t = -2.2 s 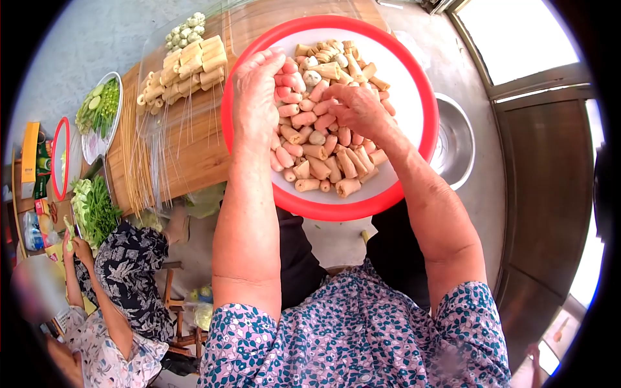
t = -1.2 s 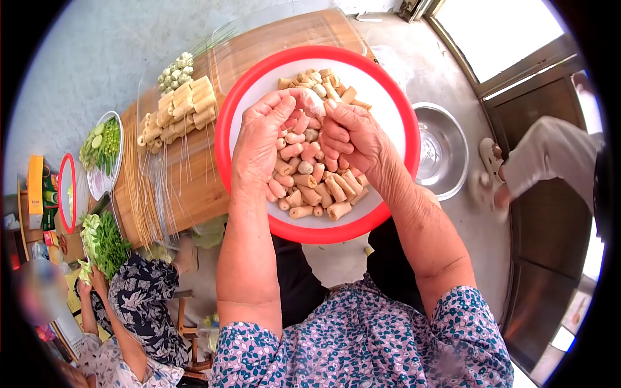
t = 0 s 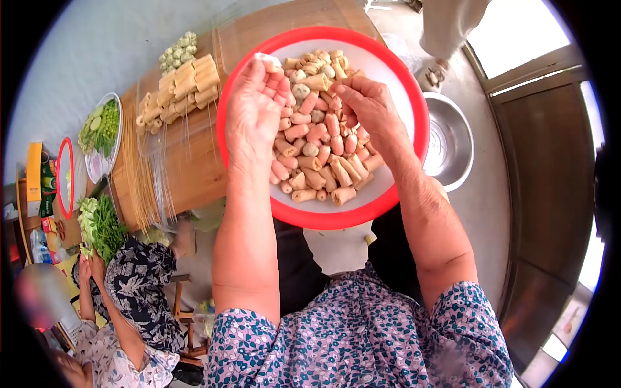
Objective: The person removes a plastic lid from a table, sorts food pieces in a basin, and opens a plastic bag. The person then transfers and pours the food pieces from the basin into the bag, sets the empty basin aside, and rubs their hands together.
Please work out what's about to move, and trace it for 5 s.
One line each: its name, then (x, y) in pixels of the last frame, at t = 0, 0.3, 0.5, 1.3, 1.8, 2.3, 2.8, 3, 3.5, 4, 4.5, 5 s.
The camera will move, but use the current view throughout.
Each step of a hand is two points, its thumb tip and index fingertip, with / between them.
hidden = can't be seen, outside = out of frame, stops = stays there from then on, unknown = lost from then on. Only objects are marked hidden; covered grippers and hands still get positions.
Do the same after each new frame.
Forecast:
pale cylindrical food piece: (268, 62) (258, 63) (255, 62) (258, 65) (259, 64) (259, 64) (256, 65) (257, 64) (256, 64) (257, 64) (257, 64) (270, 73)
left hand: (256, 64)/(262, 61) (247, 65)/(254, 62) (243, 65)/(251, 62) (246, 66)/(253, 63) (246, 65)/(253, 63) (247, 65)/(254, 63) (244, 66)/(251, 63) (244, 65)/(252, 64) (246, 65)/(252, 63) (246, 64)/(251, 62) (244, 66)/(252, 62) (263, 69)/(263, 65)
right hand: (339, 87)/(334, 93) (332, 120)/(328, 114) (319, 141)/(322, 140) (340, 121)/(325, 113) (343, 133)/(343, 128) (376, 106)/(366, 94) (356, 102)/(348, 101) (379, 98)/(371, 93) (363, 117)/(361, 121) (367, 121)/(359, 117) (357, 108)/(349, 98) (353, 109)/(345, 104)

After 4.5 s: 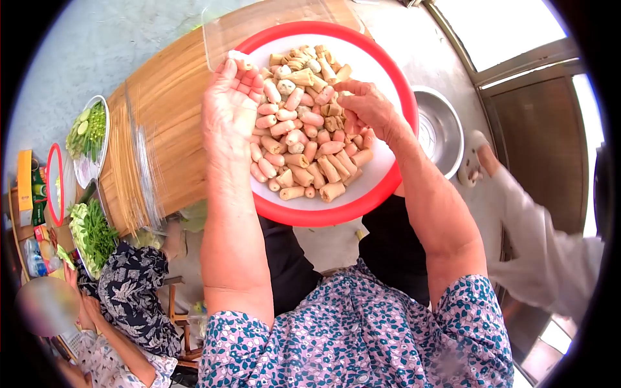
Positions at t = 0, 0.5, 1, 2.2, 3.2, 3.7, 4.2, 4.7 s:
red-rimmed white basin of food pieces: (313, 123) (313, 123) (313, 123) (313, 123) (308, 107) (311, 103) (303, 110) (315, 123)
pale cylindrical food piece: (241, 60) (255, 69) hidden (235, 135) stops
left hand: (227, 62)/(236, 58) (247, 65)/(247, 61) (283, 85)/(283, 77) (192, 100)/(194, 94) (239, 270)/(243, 270) (294, 296)/(293, 294) (269, 275)/(269, 275) (226, 268)/(227, 268)
right hand: (344, 102)/(335, 92) (339, 103)/(332, 98) (364, 77)/(358, 71) (375, 96)/(371, 89) (329, 160)/(326, 150) (331, 152)/(329, 143) (349, 150)/(347, 141) (343, 182)/(346, 174)

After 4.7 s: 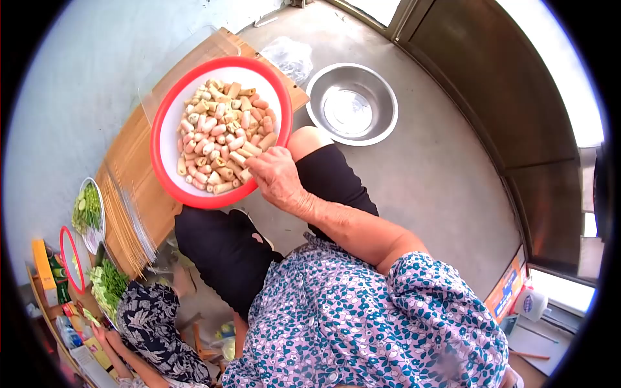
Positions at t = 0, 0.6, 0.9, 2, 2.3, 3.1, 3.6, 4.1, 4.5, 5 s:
red-rimmed white basin of food pieces: (222, 133) (213, 133) (206, 139) (199, 150) (198, 149) (200, 126) (220, 102) stops
clear plastic bag with a green scrap: (289, 56) (289, 56) (289, 56) (289, 56) (289, 56) (289, 56) (289, 56) (289, 56) (291, 53) (290, 41)
left hand: (234, 293)/(235, 293) (222, 204)/(205, 194) (231, 203)/(213, 195) (233, 277)/(224, 275) (196, 255)/(186, 253) (175, 250)/(170, 246) (278, 167)/(248, 144) (270, 166)/(260, 154) stops
right hand: (253, 172)/(249, 164) (263, 160)/(260, 137) (268, 154)/(283, 119) (242, 174)/(234, 166) (242, 173)/(235, 163) (239, 169)/(232, 158) (351, 99)/(349, 95) (301, 68)/(306, 58) (284, 52)/(292, 50) (305, 29)/(307, 27)

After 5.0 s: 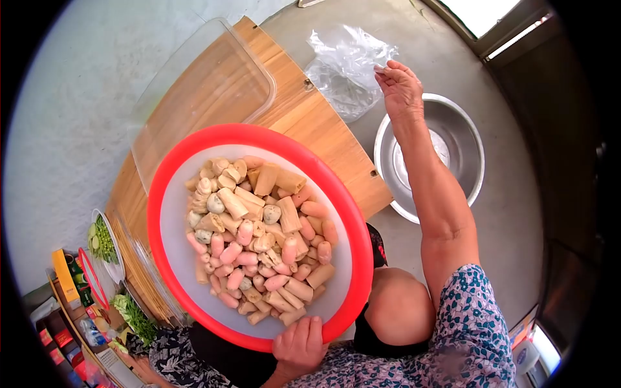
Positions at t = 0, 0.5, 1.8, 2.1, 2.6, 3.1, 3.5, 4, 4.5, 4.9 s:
red-rimmed white basin of food pieces: (260, 238) (269, 263) (270, 344) (270, 344) (270, 344) (270, 344) (270, 344) (278, 319) (266, 264) (262, 253)
clear plastic bag with a green scrap: (351, 64) (409, 147) (411, 337) (389, 330) (389, 286) (488, 239) (439, 220) (441, 191) (450, 152) (450, 152)
left hand: (329, 334)/(316, 318) (334, 329)/(316, 318) outside/(370, 343) (361, 367)/(351, 340) outside unknown
right hand: (387, 68)/(388, 63) (461, 202)/(463, 193) outside outside (477, 335)/(488, 321) unknown

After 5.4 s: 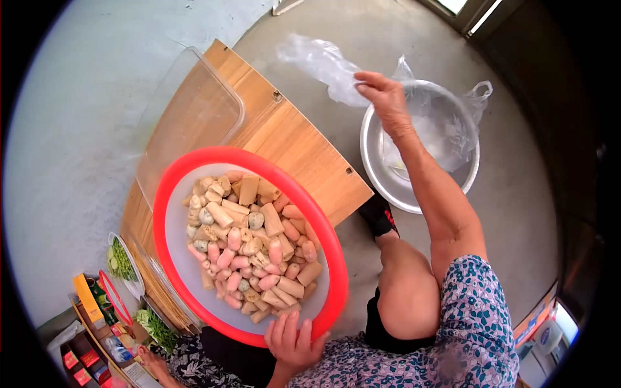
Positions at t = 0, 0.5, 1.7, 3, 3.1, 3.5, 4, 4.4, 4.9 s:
red-rimmed white basin of food pieces: (250, 247) (233, 258) stops
clear plastic bag: (325, 68) (391, 278) (287, 356) (268, 350) (261, 347) (251, 349) (265, 365) (272, 361) (277, 365)
left hand: (325, 332)/(307, 322) outside/(295, 348) (244, 377)/(233, 360) outside/(234, 384) (234, 387)/(232, 381) outside/(219, 384) outside/(245, 386) outside/(247, 385) outside/(238, 382)
right hand: (359, 87)/(356, 77) outside (345, 369)/(350, 347) (325, 370)/(319, 352) (313, 364)/(307, 343) (297, 356)/(290, 339) (321, 382)/(302, 381) (336, 379)/(321, 382) outside/(311, 375)

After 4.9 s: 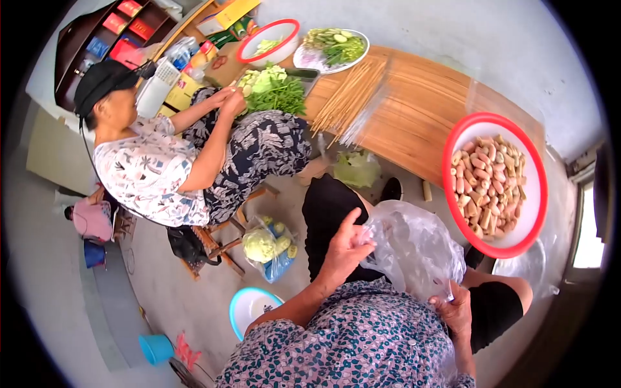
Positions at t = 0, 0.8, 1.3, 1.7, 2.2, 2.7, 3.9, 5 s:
clear plastic bag: (412, 247) (412, 235) (404, 251) (425, 236) (449, 237) (450, 230) (422, 211) (449, 79)
left hand: (372, 244)/(359, 211) (376, 203)/(379, 191) (382, 225)/(386, 209) (383, 205)/(384, 187) (429, 166)/(432, 168) (428, 149)/(426, 150) (370, 170)/(376, 137) (419, 50)/(393, 21)
right hand: (428, 302)/(438, 282) (452, 253)/(459, 231) (440, 256)/(438, 254) (478, 253)/(467, 257) (507, 241)/(505, 244) (522, 224)/(520, 222) (468, 236)/(465, 229) (502, 151)/(505, 155)

